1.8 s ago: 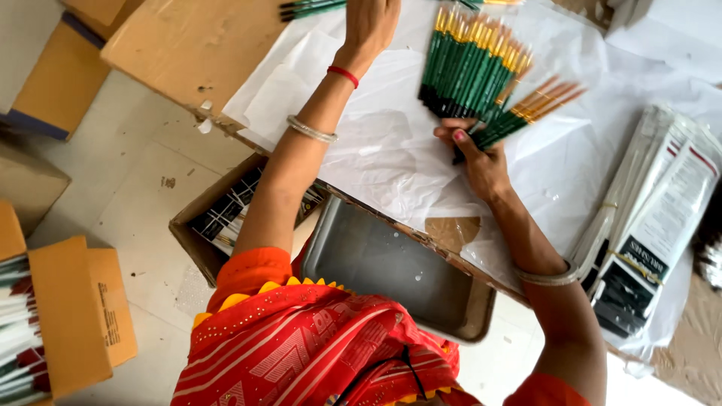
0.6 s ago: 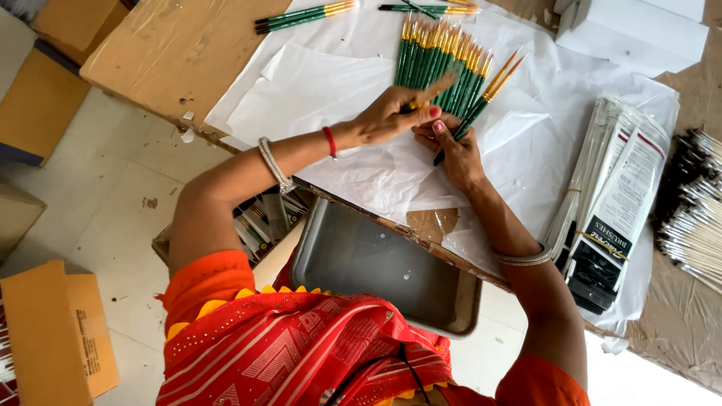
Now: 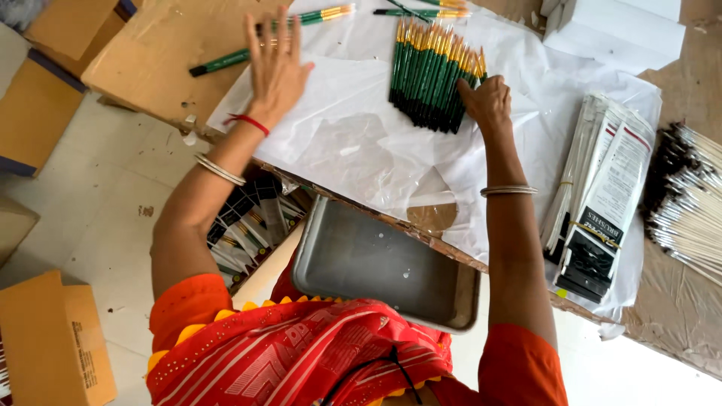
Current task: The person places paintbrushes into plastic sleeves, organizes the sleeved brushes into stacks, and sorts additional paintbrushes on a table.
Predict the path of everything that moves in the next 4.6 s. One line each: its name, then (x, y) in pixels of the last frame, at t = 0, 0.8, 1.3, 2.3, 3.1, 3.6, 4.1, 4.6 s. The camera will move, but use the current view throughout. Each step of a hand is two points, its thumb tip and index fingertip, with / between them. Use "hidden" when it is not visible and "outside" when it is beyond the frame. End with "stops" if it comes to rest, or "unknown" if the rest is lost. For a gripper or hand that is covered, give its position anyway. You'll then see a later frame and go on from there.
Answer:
large bunch of green paintbrushes: (474, 90) (446, 119) (447, 114) (479, 85) (455, 115) (456, 112) (473, 114) (491, 72)
small set of green paintbrushes: hidden hidden hidden hidden hidden hidden (389, 105) (267, 109)
left hand: (313, 65)/(293, 17) (461, 116)/(467, 107) (449, 96)/(453, 93) (368, 59)/(347, 34) (460, 95)/(470, 85) (458, 99)/(469, 86) (391, 111)/(408, 94) (295, 120)/(273, 85)
right hand: (462, 77)/(490, 86) (414, 147)/(407, 143) (409, 155)/(407, 140) (462, 119)/(448, 122) (419, 146)/(413, 135) (417, 152)/(412, 134) (427, 146)/(424, 128) (477, 85)/(489, 99)

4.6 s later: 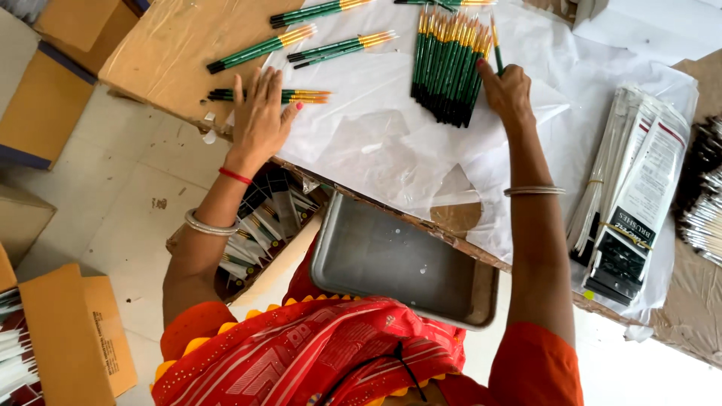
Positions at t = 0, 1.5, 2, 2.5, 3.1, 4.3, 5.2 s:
large bunch of green paintbrushes: (498, 54) (460, 93) (469, 98) (464, 55) (472, 71) (474, 69) (450, 100)
small set of green paintbrushes: (269, 96) (251, 79) stops
small set of green paintbrushes: hidden hidden (410, 73) (444, 91) (376, 86) (327, 66) (350, 75)
left hand: (298, 108)/(275, 73) (451, 79)/(449, 81) (422, 51)/(438, 45) (462, 107)/(452, 89) (394, 94)/(397, 88) (339, 76)/(321, 62) (460, 90)/(470, 79)
right hand: (483, 69)/(496, 83) (420, 130)/(419, 117) (422, 126)/(421, 119) (433, 108)/(432, 104) (430, 100)/(425, 99) (434, 93)/(428, 94) (417, 138)/(414, 118)

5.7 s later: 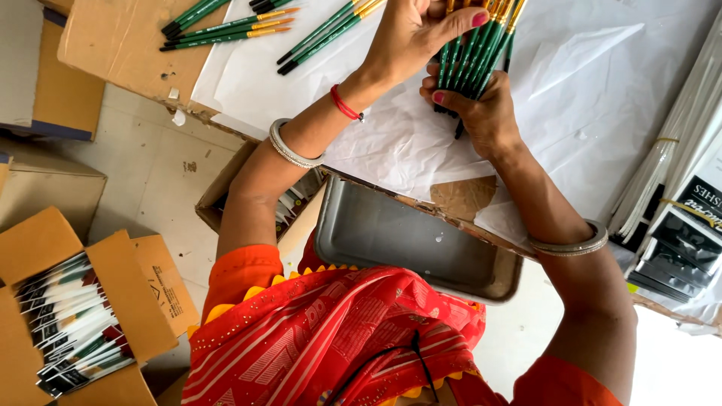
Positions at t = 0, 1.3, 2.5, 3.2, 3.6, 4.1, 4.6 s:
large bunch of green paintbrushes: (479, 47) (490, 45) (474, 43) outside (535, 10) (539, 44) (519, 58)
left hand: (477, 16)/(468, 19) (277, 95)/(248, 41) (469, 29)/(491, 10) (370, 93)/(356, 57) (381, 63)/(371, 24) (505, 30)/outside (509, 61)/(539, 41)
right hand: (435, 95)/(434, 70) (440, 98)/(426, 88) (432, 101)/(427, 86) (545, 19)/(548, 26) (517, 9)/(557, 3) (500, 63)/(486, 63) (457, 99)/(453, 88)

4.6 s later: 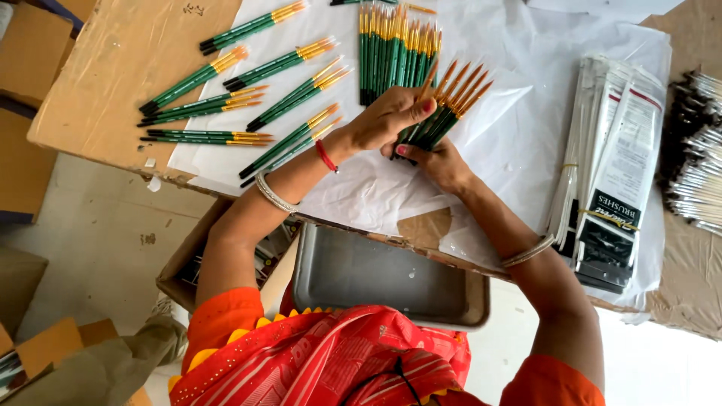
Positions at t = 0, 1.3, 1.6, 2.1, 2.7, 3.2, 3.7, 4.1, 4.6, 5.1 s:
large bunch of green paintbrushes: (442, 113) (434, 99) (436, 98) (438, 96) (437, 89) (458, 83) (483, 86) (425, 131) hidden hidden
small set of green paintbrushes: hidden hidden hidden hidden hidden (403, 135) (344, 160) stops
small set of green paintbrushes: hidden hidden hidden hidden hidden hidden hidden hidden (418, 232) (407, 191)
left hand: (433, 114)/(453, 99) (409, 70)/(434, 83) (421, 74)/(429, 91) (435, 87)/(434, 84) (430, 83)/(428, 79) (387, 152)/(386, 148) (361, 169)/(361, 135) (436, 126)/(443, 112) (433, 194)/(449, 182) (431, 182)/(438, 155)
right hand: (403, 148)/(398, 140) (407, 147)/(401, 135) (408, 144)/(401, 129) (410, 141)/(402, 126) (407, 137)/(399, 124) (414, 135)/(407, 127) (443, 130)/(440, 121) (406, 188)/(398, 187) (490, 40)/(474, 41) (423, 52)/(460, 47)

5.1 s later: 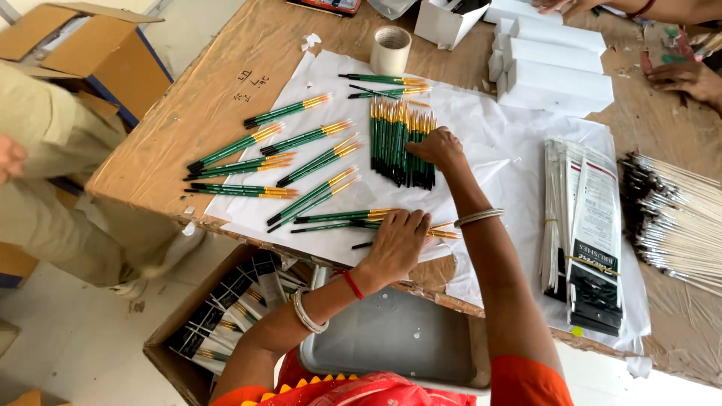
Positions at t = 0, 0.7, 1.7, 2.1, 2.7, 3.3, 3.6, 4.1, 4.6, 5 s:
large bunch of green paintbrushes: hidden (510, 237) (500, 240) (499, 241) (497, 242) (515, 250) (569, 273) (553, 256) (500, 252) (503, 249)
small set of green paintbrushes: (406, 233) (395, 234) (432, 237) stops
small set of green paintbrushes: hidden hidden hidden hidden hidden (474, 230) (466, 237) (457, 252) stops
left hand: (423, 238)/(427, 214) (412, 230)/(419, 212) (489, 236)/(492, 224) (481, 228)/(492, 214) (488, 232)/(492, 216) (483, 227)/(488, 219) (471, 243)/(461, 243) (469, 267)/(466, 237) (497, 248)/(504, 235) (491, 237)/(496, 228)
right hand: (408, 143)/(436, 141) (478, 242)/(479, 235) (452, 263)/(454, 247) (455, 264)/(455, 249) (453, 267)/(454, 248) (462, 265)/(466, 246) (518, 269)/(505, 269) (523, 266)/(506, 267) (457, 276)/(452, 265) (457, 278)/(454, 261)

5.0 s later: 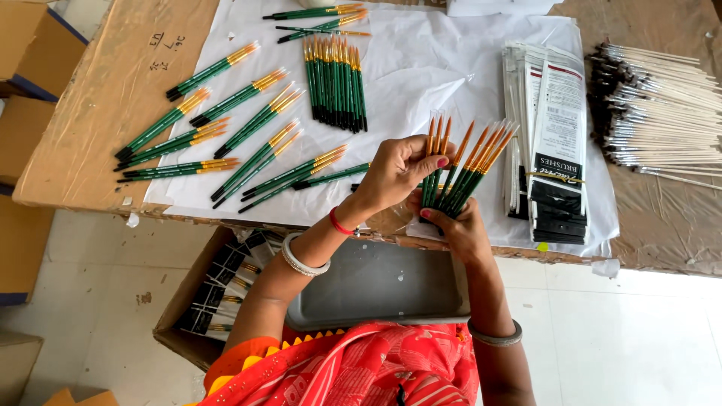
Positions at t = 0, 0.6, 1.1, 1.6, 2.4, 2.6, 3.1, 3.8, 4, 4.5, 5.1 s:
large bunch of green paintbrushes: (463, 171) (548, 223) (534, 211) (564, 230) (446, 176) (447, 170) (455, 169) (525, 190) (522, 188) (504, 182) (447, 80)
small set of green paintbrushes: hidden (428, 184) (467, 145) (463, 150) (475, 160) stops
small set of green paintbrushes: hidden hidden hidden hidden hidden hidden hidden (476, 106) (438, 76) (443, 82) (443, 82)
left hand: (443, 162)/(450, 150) (421, 194)/(431, 172) (452, 163)/(463, 156) (436, 133)/(450, 135) (434, 109)/(458, 110) (456, 175)/(462, 157) (456, 161)/(466, 152) (440, 123)/(449, 125) (435, 79)/(439, 59) (518, 172)/(539, 159) (385, 195)/(386, 166)
right hand: (423, 211)/(418, 194) (486, 211)/(476, 206) (476, 209)/(464, 207) (503, 233)/(482, 224) (420, 202)/(413, 199) (417, 204)/(411, 198) (419, 207)/(412, 197) (466, 203)/(461, 198) (464, 206)/(456, 200) (455, 212)/(447, 204) (434, 108)/(443, 122)

